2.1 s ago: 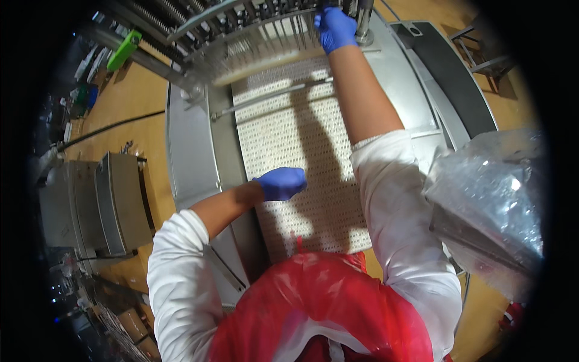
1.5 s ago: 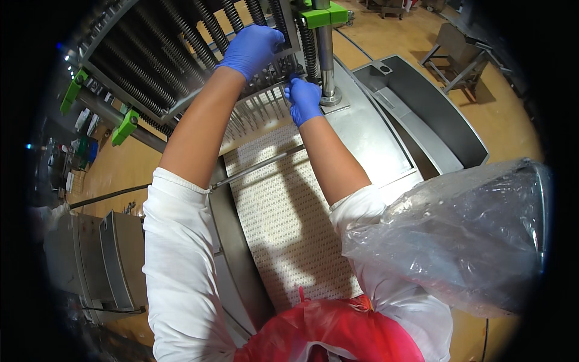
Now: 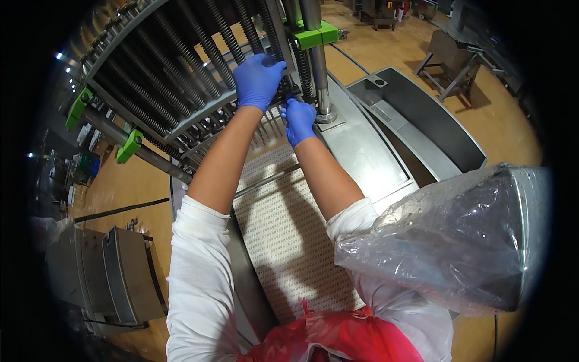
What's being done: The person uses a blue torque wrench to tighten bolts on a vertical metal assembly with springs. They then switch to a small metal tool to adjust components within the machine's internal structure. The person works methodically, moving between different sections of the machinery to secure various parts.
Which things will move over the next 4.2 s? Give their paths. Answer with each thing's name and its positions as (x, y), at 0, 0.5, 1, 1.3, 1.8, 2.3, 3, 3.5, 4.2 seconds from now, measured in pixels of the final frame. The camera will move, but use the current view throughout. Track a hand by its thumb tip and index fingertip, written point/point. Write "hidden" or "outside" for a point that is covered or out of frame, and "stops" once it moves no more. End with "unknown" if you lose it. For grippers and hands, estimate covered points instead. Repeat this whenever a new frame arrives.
left hand: (278, 63)/(274, 61) (277, 64)/(276, 63) (270, 66)/(279, 62) (273, 69)/(279, 65) (277, 68)/(279, 62) (278, 70)/(280, 64) (279, 70)/(277, 55) (271, 68)/(277, 56) (288, 92)/(298, 101)
right hand: (289, 95)/(286, 104) (291, 97)/(288, 103) (290, 95)/(288, 102) (290, 95)/(288, 102) (291, 97)/(289, 102) (292, 98)/(290, 103) (290, 97)/(288, 103) (290, 96)/(288, 103) (295, 80)/(297, 84)

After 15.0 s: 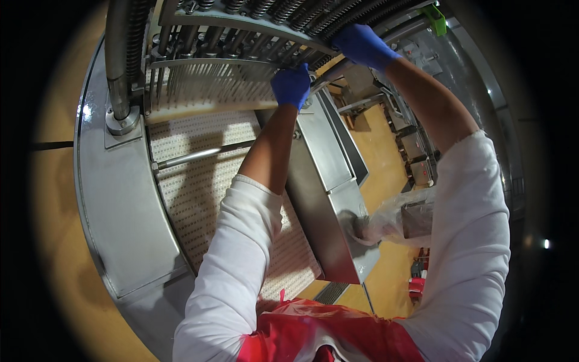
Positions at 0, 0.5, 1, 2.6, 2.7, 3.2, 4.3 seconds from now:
left hand: (306, 66)/(299, 79) (307, 65)/(299, 79) (307, 65)/(298, 78) (306, 64)/(301, 77) (306, 64)/(301, 76) (311, 77)/(307, 92) outside
right hand: (337, 48)/(339, 47) (344, 47)/(333, 40) (346, 52)/(338, 46) (331, 42)/(336, 39) (332, 41)/(336, 38) (331, 48)/(332, 45) (345, 280)/(347, 275)

